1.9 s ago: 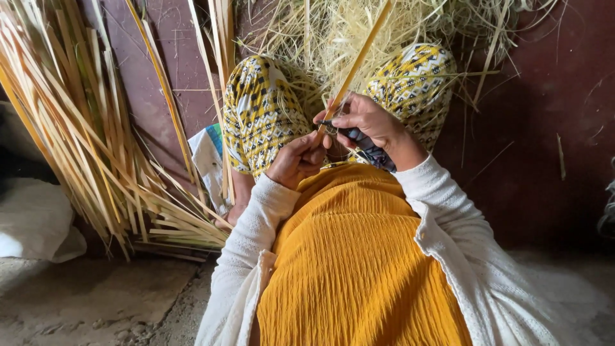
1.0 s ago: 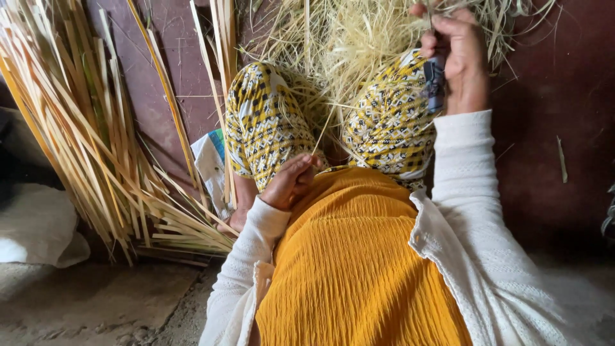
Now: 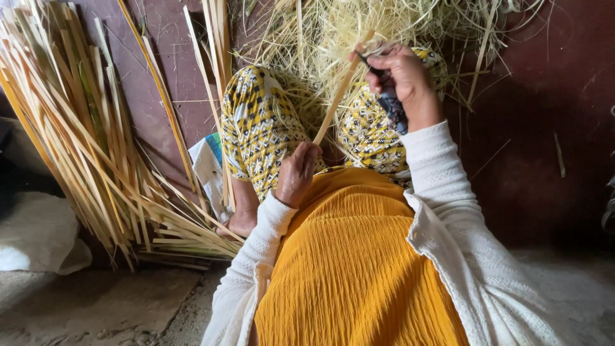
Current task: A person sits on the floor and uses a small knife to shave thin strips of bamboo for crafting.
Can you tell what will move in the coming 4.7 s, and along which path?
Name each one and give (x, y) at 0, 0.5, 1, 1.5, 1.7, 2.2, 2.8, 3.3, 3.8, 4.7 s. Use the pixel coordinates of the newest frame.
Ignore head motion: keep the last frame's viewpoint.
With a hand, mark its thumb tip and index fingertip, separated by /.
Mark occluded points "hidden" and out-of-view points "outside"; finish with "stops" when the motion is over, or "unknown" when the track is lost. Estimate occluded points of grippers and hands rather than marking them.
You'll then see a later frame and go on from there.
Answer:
small knife with dark wrapped handle: (386, 93) (391, 100) (363, 117) (359, 135) (360, 132) (363, 129) (404, 89) (394, 104) (363, 133) (382, 102)
thin bamboo strip: (342, 90) (282, 177) (343, 67) (344, 73) (348, 65) (349, 71) (340, 102) (307, 66) (349, 54) (352, 58)
left hand: (315, 151)/(319, 153) (254, 111)/(263, 102) (324, 110)/(335, 100) (335, 113)/(342, 111) (336, 116)/(338, 110) (337, 109)/(332, 125) (311, 158)/(308, 168) (296, 128)/(305, 126) (335, 109)/(339, 111) (329, 124)/(331, 124)
right hand: (370, 58)/(368, 53) (381, 55)/(370, 27) (345, 89)/(331, 73) (338, 111)/(331, 69) (339, 109)/(334, 77) (343, 97)/(337, 87) (388, 38)/(382, 25) (378, 56)/(382, 50) (339, 100)/(331, 74) (367, 67)/(356, 48)

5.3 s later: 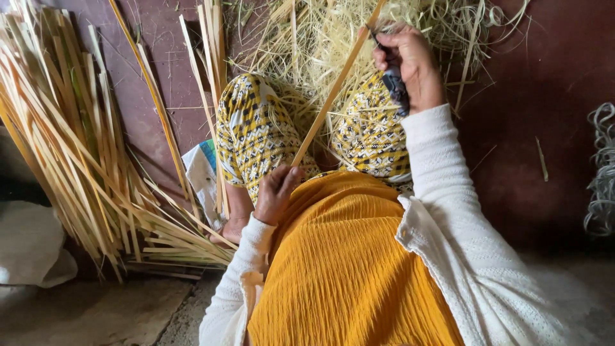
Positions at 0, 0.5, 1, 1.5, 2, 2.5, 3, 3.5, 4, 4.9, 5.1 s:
small knife with dark wrapped handle: (393, 76) (444, 52) (356, 137) (374, 120) (393, 92) (444, 56) (362, 138) (365, 140) (368, 135) (415, 76) (461, 54)
thin bamboo strip: (336, 88) (309, 98) (354, 67) (349, 81) (338, 103) (291, 97) (350, 68) (360, 74) (357, 78) (336, 111) (319, 110)
left hand: (298, 173)/(304, 174) (279, 173)/(282, 172) (322, 120)/(323, 119) (318, 144)/(319, 143) (300, 174)/(302, 171) (272, 177)/(272, 167) (324, 118)/(334, 115) (339, 117)/(342, 118) (337, 112)/(331, 131) (288, 183)/(292, 186) (272, 186)/(270, 185)
right hand: (381, 36)/(390, 34) (429, 11)/(429, 5) (331, 113)/(330, 102) (350, 94)/(344, 82) (374, 60)/(370, 52) (436, 10)/(430, 15) (343, 113)/(334, 94) (344, 113)/(339, 92) (349, 102)/(341, 92) (401, 30)/(389, 27) outside/(465, 2)

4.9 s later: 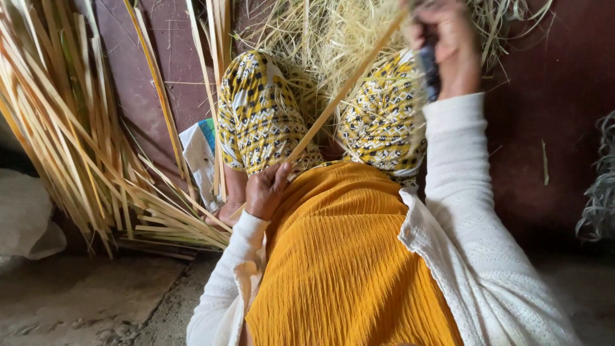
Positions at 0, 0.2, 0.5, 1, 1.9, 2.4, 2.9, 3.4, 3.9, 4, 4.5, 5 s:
small knife with dark wrapped handle: (428, 60) (479, 37) (366, 123) (379, 103) (370, 119) (365, 128) (380, 108) (406, 76) (445, 43) (491, 25) (390, 51) (379, 61)
thin bamboo strip: (341, 94) (323, 92) (345, 55) (355, 57) (301, 74) (358, 46) (355, 52) (357, 68) (344, 92) (301, 93) (195, 198) (163, 188)
left hand: (288, 168)/(291, 171) (271, 171)/(268, 169) (313, 113)/(319, 118) (314, 121)/(321, 129) (266, 160)/(275, 154) (322, 106)/(324, 107) (323, 116)/(322, 119) (314, 146)/(315, 147) (289, 166)/(290, 166) (264, 161)/(266, 159) (221, 218)/(215, 213) (239, 240)/(224, 238)
right hand: (416, 8)/(403, 3) outside (341, 91)/(335, 80) (361, 71)/(355, 54) unknown

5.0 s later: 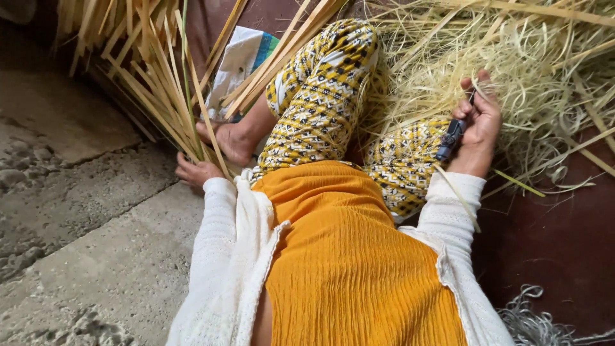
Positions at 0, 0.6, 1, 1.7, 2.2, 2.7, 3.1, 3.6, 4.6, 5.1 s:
small knife with dark wrapped handle: (455, 132) (454, 126) (456, 127) (455, 129) (458, 123) (458, 122) (478, 107) (474, 139) (432, 160) (431, 164)
thin bamboo strip: hidden hidden hidden hidden hidden hidden hidden (282, 3) (494, 92) (502, 105)
pair of long bamboo strips: (224, 37) outside outside outside stops
small bundle of bamboo strips: (286, 53) (286, 53) (286, 53) (286, 53) (286, 53) outside outside outside (334, 18) (334, 18)
left hand: (199, 164)/(185, 151) (234, 22)/(224, 8) outside (218, 40)/(204, 30) (279, 51)/(271, 30) (274, 26)/(277, 33) (271, 24)/(276, 23) (263, 15)/(268, 11) (425, 124)/(421, 129) (434, 128)/(424, 132)
right hand: (479, 91)/(485, 69) (477, 84)/(483, 64) (479, 85)/(484, 65) (481, 86)/(486, 68) (483, 81)/(490, 63) (481, 82)/(487, 63) (497, 50)/(501, 28) (486, 90)/(492, 66) (435, 131)/(448, 96) (435, 130)/(444, 113)

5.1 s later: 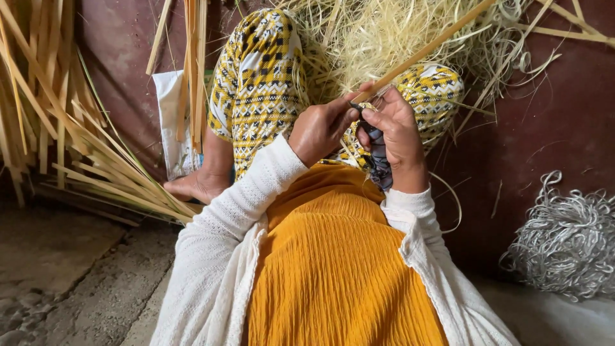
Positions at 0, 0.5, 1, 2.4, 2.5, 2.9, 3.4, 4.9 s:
small knife with dark wrapped handle: (377, 146) (380, 144) (402, 118) (403, 121) (418, 109) (419, 120) (364, 149) (450, 95)
thin bamboo strip: (418, 54) (412, 68) (366, 101) (390, 74) (391, 75) (369, 58) (392, 60) (353, 96)
left hand: (359, 113)/(354, 118) (351, 115)/(330, 136) (318, 146)/(307, 159) (329, 131)/(329, 139) (319, 142)/(320, 150) (307, 122)/(315, 125) (344, 114)/(344, 116) (284, 154)/(278, 163)
right hand: (365, 109)/(365, 88) (369, 107)/(366, 93) (399, 84)/(396, 68) (401, 74)/(400, 60) (423, 59)/(422, 43) (425, 61)/(425, 28) (348, 113)/(350, 86) (465, 46)/(466, 33)

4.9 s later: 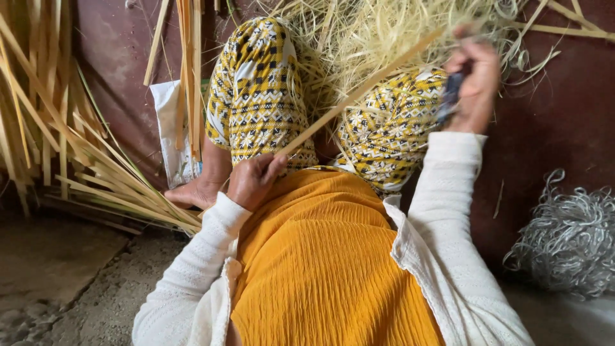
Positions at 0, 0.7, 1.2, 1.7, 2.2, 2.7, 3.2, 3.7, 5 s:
small knife with dark wrapped handle: (451, 91) (369, 138) (403, 104) (434, 83) (391, 131) (387, 118) (423, 91) (433, 111) (371, 147)
thin bamboo strip: (351, 98) (386, 48) (383, 66) (365, 90) (364, 69) (371, 73) (364, 90) (67, 122) (392, 64)
left hand: (286, 159)/(280, 168) (339, 105)/(341, 107) (323, 133)/(324, 138) (296, 161)/(299, 164) (306, 135)/(311, 141) (308, 143)/(310, 148) (294, 162)/(297, 163) (182, 104)/(173, 98) (349, 116)/(358, 110)
right hand: (463, 41)/(464, 28) (353, 100)/(350, 89) (401, 62)/(402, 48) (444, 33)/(444, 19) (385, 87)/(377, 60) (372, 81)/(367, 67) (421, 48)/(417, 31) (441, 56)/(441, 31) (357, 115)/(369, 74)

